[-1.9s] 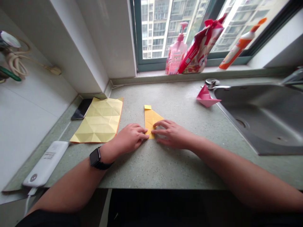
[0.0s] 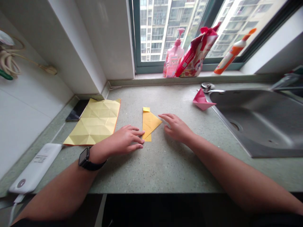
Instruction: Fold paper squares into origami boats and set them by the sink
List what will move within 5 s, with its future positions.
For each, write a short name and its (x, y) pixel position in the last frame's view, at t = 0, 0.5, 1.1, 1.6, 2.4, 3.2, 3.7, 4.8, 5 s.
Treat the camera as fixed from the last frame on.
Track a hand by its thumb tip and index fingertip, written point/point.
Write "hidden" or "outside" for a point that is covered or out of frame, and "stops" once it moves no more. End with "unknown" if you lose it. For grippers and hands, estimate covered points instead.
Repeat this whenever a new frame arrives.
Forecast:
yellow-orange folded origami paper: (150, 124) (153, 125) (151, 126) (150, 127) (152, 117) (149, 122) (146, 128) (140, 130) (140, 130)
left hand: (141, 147)/(143, 148) (144, 142)/(146, 138) (140, 138)/(142, 128) (136, 135)/(143, 127) (136, 123)/(134, 129) (145, 137)/(140, 140) (144, 137)/(151, 130) (147, 143)/(153, 137) (147, 143)/(152, 140)
right hand: (165, 127)/(156, 118) (167, 126)/(156, 119) (163, 120)/(160, 120) (164, 120)/(160, 119) (167, 116)/(166, 109) (156, 132)/(152, 127) (154, 147)/(147, 130) (157, 131)/(157, 133) (157, 131)/(157, 133)

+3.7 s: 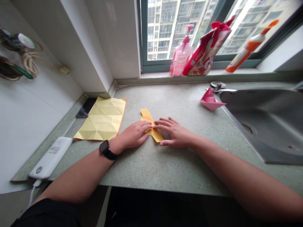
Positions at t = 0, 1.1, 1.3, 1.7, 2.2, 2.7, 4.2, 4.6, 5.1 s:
yellow-orange folded origami paper: (150, 127) (144, 128) stops
left hand: (149, 135)/(156, 129) (151, 141)/(157, 136) (152, 141)/(156, 138) (152, 142)/(158, 136) (153, 143)/(160, 134) (153, 143)/(157, 137) stops
right hand: (158, 146)/(152, 129) (162, 130)/(161, 132) (162, 129)/(162, 132) (162, 129)/(162, 131) (161, 128)/(162, 130) (162, 129)/(160, 130) (167, 131)/(167, 134) (166, 127)/(163, 129) (163, 134)/(162, 136)

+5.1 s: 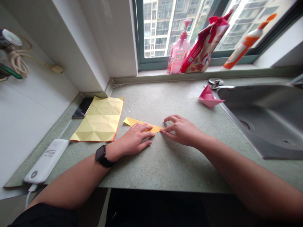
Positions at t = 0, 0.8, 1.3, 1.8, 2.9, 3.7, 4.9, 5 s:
yellow-orange folded origami paper: (143, 127) (149, 129) (158, 122) (153, 119) (151, 119) stops
left hand: (152, 143)/(155, 137) (145, 131)/(146, 125) (147, 138)/(147, 131) (147, 133)/(148, 134) (148, 135)/(149, 136) (148, 143)/(148, 144) (148, 145)/(147, 146) (148, 146)/(148, 146)
right hand: (162, 133)/(161, 135) (163, 131)/(162, 131) (165, 125)/(162, 120) (162, 134)/(156, 132) (158, 141)/(150, 136) (157, 137)/(151, 136) (157, 135)/(152, 135) (155, 138)/(150, 137)

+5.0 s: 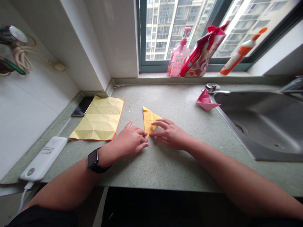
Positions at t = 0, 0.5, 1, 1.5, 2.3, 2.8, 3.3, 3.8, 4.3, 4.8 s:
yellow-orange folded origami paper: (150, 121) (150, 122) (150, 123) (150, 124) (150, 138) (150, 128) (148, 125) (149, 125) (150, 125) (151, 123)
left hand: (147, 146)/(147, 146) (146, 144)/(145, 146) (146, 137)/(147, 138) (144, 137)/(151, 136) (144, 144)/(152, 130) (144, 139)/(144, 129) (142, 134)/(144, 123) (142, 128)/(142, 126) (143, 131)/(145, 124) (139, 127)/(141, 126)
right hand: (154, 138)/(149, 137) (158, 129)/(157, 130) (162, 127)/(157, 126) (162, 127)/(156, 126) (162, 140)/(150, 133) (159, 137)/(157, 133) (163, 132)/(159, 129) (162, 131)/(159, 128) (163, 126)/(158, 126) (160, 133)/(154, 130)

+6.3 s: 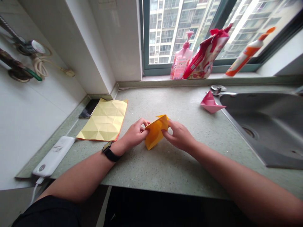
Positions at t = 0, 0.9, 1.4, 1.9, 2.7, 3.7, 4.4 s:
left hand: (152, 129)/(148, 129) (142, 131)/(152, 127) (155, 136)/(150, 135) (156, 140)/(157, 125) (159, 142)/(157, 124) (159, 142)/(156, 124) (152, 140)/(149, 124)
right hand: (162, 130)/(158, 123) (167, 130)/(159, 125) (163, 132)/(157, 132) (158, 139)/(154, 125) (157, 139)/(154, 122) (154, 138)/(153, 122) (153, 139)/(153, 122)

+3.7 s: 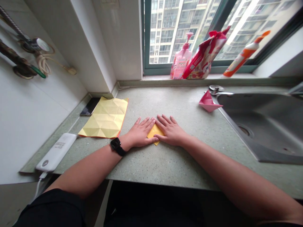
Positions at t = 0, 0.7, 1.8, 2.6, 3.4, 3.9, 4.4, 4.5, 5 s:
left hand: (159, 139)/(156, 122) (153, 137)/(150, 121) (157, 139)/(156, 123) (157, 140)/(157, 123) (153, 142)/(156, 135) (150, 137)/(153, 135) (150, 135)/(153, 136) stops

